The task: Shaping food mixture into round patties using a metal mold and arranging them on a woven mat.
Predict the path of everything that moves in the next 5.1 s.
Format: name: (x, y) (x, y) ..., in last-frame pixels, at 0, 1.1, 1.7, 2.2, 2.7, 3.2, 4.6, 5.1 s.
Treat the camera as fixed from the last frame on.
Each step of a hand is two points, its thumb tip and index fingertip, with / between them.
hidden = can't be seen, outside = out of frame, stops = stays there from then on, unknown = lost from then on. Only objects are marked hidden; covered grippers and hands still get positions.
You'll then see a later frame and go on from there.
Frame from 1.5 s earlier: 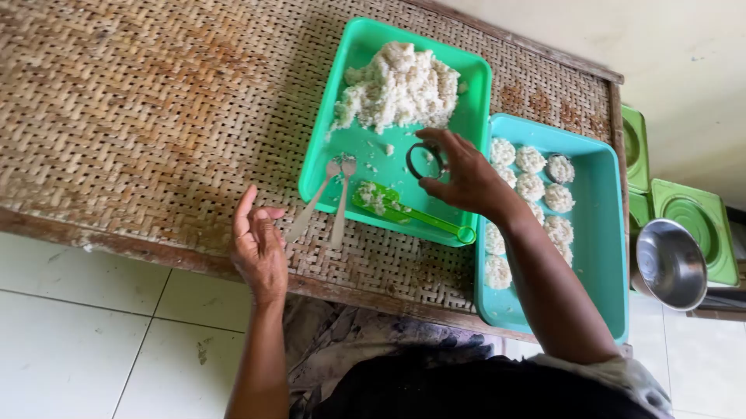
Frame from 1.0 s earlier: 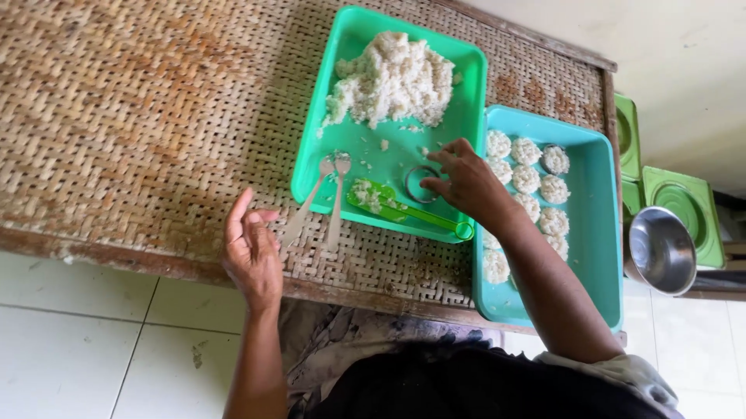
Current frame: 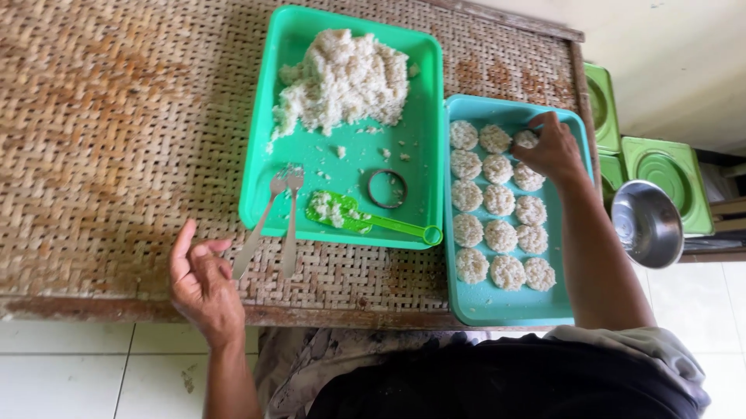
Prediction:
metal ring mold: (527, 141) (378, 174) stops
green plastic spatula: (369, 219) (370, 229) (389, 138) (357, 154) (319, 145) (356, 119) (314, 71) (320, 84)
metal fork: (291, 219) (307, 210) (306, 210) (316, 182) (365, 146) (423, 131) (401, 59) (368, 69)
left hand: (204, 249)/(187, 222) (325, 248)/(320, 224) (286, 231)/(282, 199) (310, 215)/(313, 197) (338, 164)/(351, 181) (367, 161)/(370, 175) (313, 99)/(307, 92) (316, 107)/(324, 106)
right hand: (512, 155)/(535, 126) (406, 244)/(398, 217) (418, 201)/(411, 176) (386, 214)/(389, 202) (351, 228)/(341, 187) (405, 140)/(386, 138) (412, 80)/(403, 62) (374, 85)/(364, 68)

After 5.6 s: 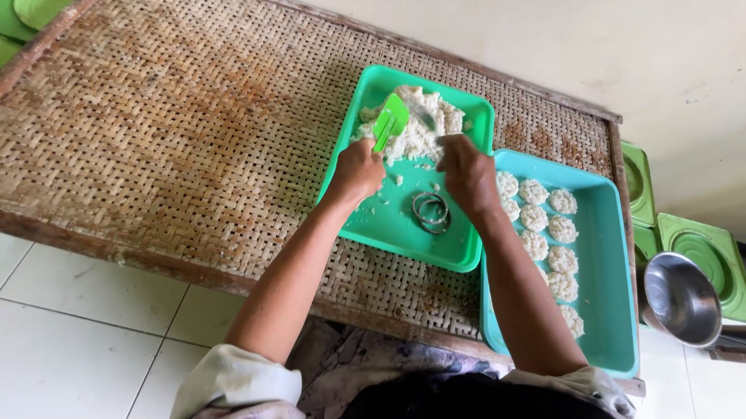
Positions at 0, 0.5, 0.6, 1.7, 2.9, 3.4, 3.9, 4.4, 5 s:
green plastic spatula: (384, 134) (339, 120) (345, 120) (303, 111) (310, 122) (443, 173) (575, 270) (643, 257) (606, 206)
metal fork: (436, 132) (450, 143) (471, 146) (502, 231) (617, 281) (641, 293) (556, 284) (576, 263) (517, 192)
green plastic tray: (409, 168) (405, 172) (405, 170) (372, 163) (375, 159) (363, 156) stops
light blue plastic tray: (559, 261) (559, 261) (559, 261) (559, 261) (521, 257) stops
left hand: (377, 157)/(376, 154) (329, 145)/(326, 140) (334, 149)/(330, 145) (292, 139)/(286, 137) (300, 149)/(289, 146) (427, 204)/(422, 191) (556, 286)/(550, 301) (587, 264)/(573, 277) (522, 204)/(512, 213)
right hand: (447, 150)/(436, 144) (459, 153)/(457, 154) (474, 166)/(469, 170) (531, 241)/(483, 240) (599, 297)/(611, 284) (655, 322)/(664, 307) (560, 311)/(567, 311) (634, 276)/(601, 259) (620, 231)/(617, 217)

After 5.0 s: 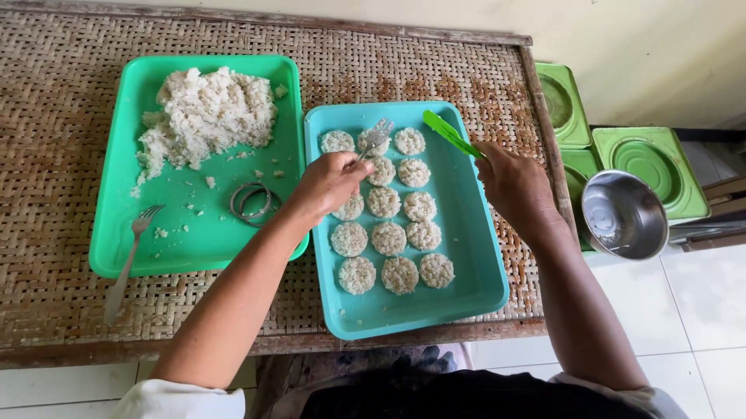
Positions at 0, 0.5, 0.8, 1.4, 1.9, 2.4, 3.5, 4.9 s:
green plastic spatula: (462, 142) (437, 143) (431, 149) (468, 154) (442, 142) (517, 116) (577, 94) (590, 92)
metal fork: (362, 155) (347, 153) (356, 152) (375, 137) (378, 133) (428, 83) (527, 98) (512, 98)
round white rice patty: (409, 141) (409, 141) (409, 141) (409, 141) (402, 132) (483, 91) (536, 90) (521, 103)
left hand: (369, 167)/(368, 179) (341, 175)/(356, 166) (342, 168)/(351, 159) (366, 149)/(365, 144) (367, 150)/(367, 150) (414, 100)/(426, 84) (504, 105)/(511, 107) (494, 103)/(506, 95)
right hand: (480, 165)/(478, 149) (460, 151)/(454, 143) (452, 160)/(445, 149) (486, 162)/(481, 148) (462, 150)/(454, 140) (531, 140)/(527, 121) (596, 96)/(597, 93) (609, 104)/(608, 96)

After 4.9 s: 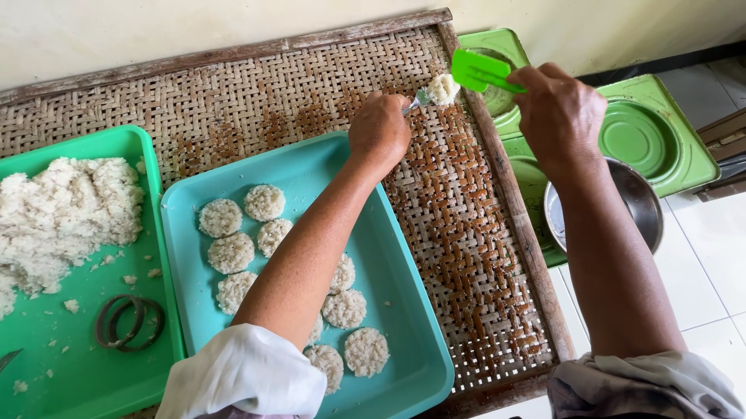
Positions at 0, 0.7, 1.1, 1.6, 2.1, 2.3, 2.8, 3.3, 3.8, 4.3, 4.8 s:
green plastic spatula: (495, 78) (496, 89) (491, 88) (499, 94) (494, 89) (500, 77) (482, 85) (381, 189) (314, 207) (291, 209) (303, 200)
metal fork: (410, 106) (395, 103) (393, 101) (384, 98) (377, 98) (373, 97) (343, 101) (195, 226) (179, 240) (172, 239) (158, 228)
left hand: (390, 118)/(404, 104) (380, 113)/(391, 96) (376, 112)/(389, 94) (369, 106)/(380, 89) (364, 109)/(374, 91) (359, 108)/(371, 91) (325, 113)/(341, 94) (179, 244)/(193, 219) (166, 261)/(184, 236) (160, 262)/(172, 239) (144, 256)/(160, 227)
right hand: (521, 87)/(518, 78) (524, 90)/(518, 87) (520, 90)/(516, 87) (529, 87)/(524, 87) (525, 94)/(520, 89) (528, 87)/(527, 79) (506, 85)/(507, 91) (420, 197)/(404, 187) (344, 206)/(334, 197) (313, 212)/(304, 204) (330, 214)/(320, 197)

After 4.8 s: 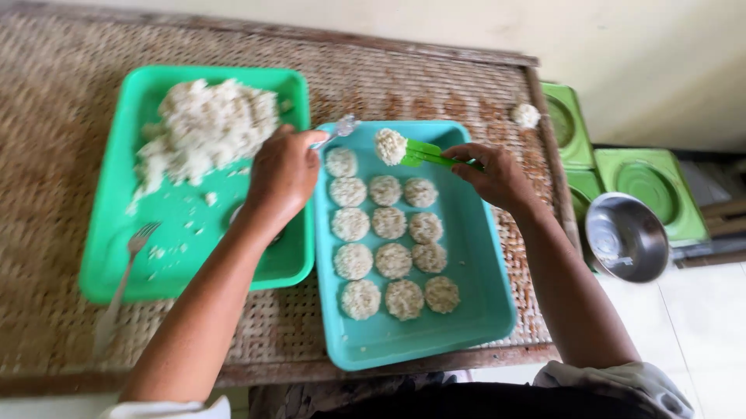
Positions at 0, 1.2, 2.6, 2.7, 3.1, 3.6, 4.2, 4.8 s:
green plastic spatula: (434, 156) (586, 137) (600, 137) (601, 139) (602, 142) (596, 137) (575, 130) (601, 136)
metal fork: (328, 139) (542, 142) (528, 139) (527, 138) (521, 143) (517, 125) (511, 122) (523, 143)
round white rice patty: (390, 147) (531, 137) (531, 143) stops
left hand: (310, 156)/(325, 139) (529, 149)/(539, 138) (517, 146)/(523, 137) (514, 145)/(521, 135) (504, 145)/(516, 138) (501, 133)/(513, 122) (496, 131)/(506, 117) (502, 151)/(517, 139)
right hand: (454, 172)/(448, 158) (610, 146)/(601, 139) (626, 151)/(621, 139) (627, 153)/(622, 141) (632, 148)/(621, 144) (631, 140)/(619, 152) (604, 121)/(601, 137) (629, 138)/(622, 132)

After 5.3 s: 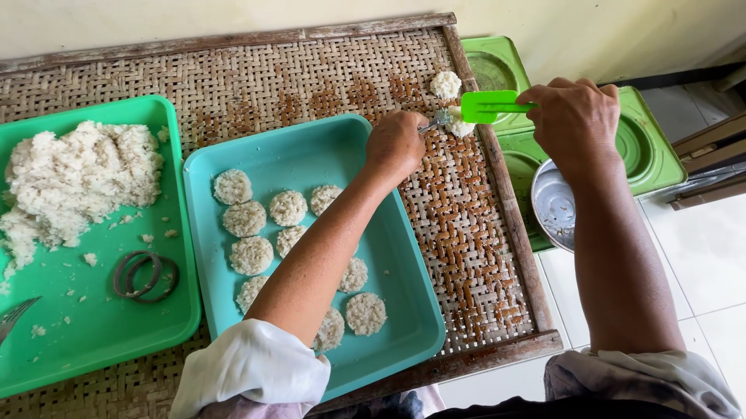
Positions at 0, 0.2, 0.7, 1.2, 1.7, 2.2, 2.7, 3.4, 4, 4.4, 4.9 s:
green plastic spatula: (505, 106) (506, 100) (517, 114) (382, 216) (332, 224) (317, 214) (375, 179) (347, 190) (406, 287) (396, 284) (353, 218)
metal fork: (427, 128) (427, 125) (410, 113) (219, 244) (227, 257) (221, 263) (220, 266) (222, 264) (227, 266) (235, 262) (234, 254)
left hand: (408, 138)/(422, 122) (410, 137)/(424, 120) (390, 123)/(406, 107) (199, 271)/(213, 246) (214, 282)/(230, 255) (207, 287)/(226, 257) (208, 289)/(225, 262) (209, 289)/(227, 262) (210, 289)/(224, 266) (219, 281)/(232, 260) (223, 276)/(240, 250)
right hand: (536, 106)/(527, 99) (540, 102)/(531, 95) (552, 117)/(545, 108) (423, 221)/(407, 212) (359, 233)/(358, 219) (337, 218)/(339, 205) (409, 178)/(394, 169) (380, 181)/(365, 175) (419, 284)/(419, 272) (421, 296)/(422, 286) (377, 238)/(374, 218)

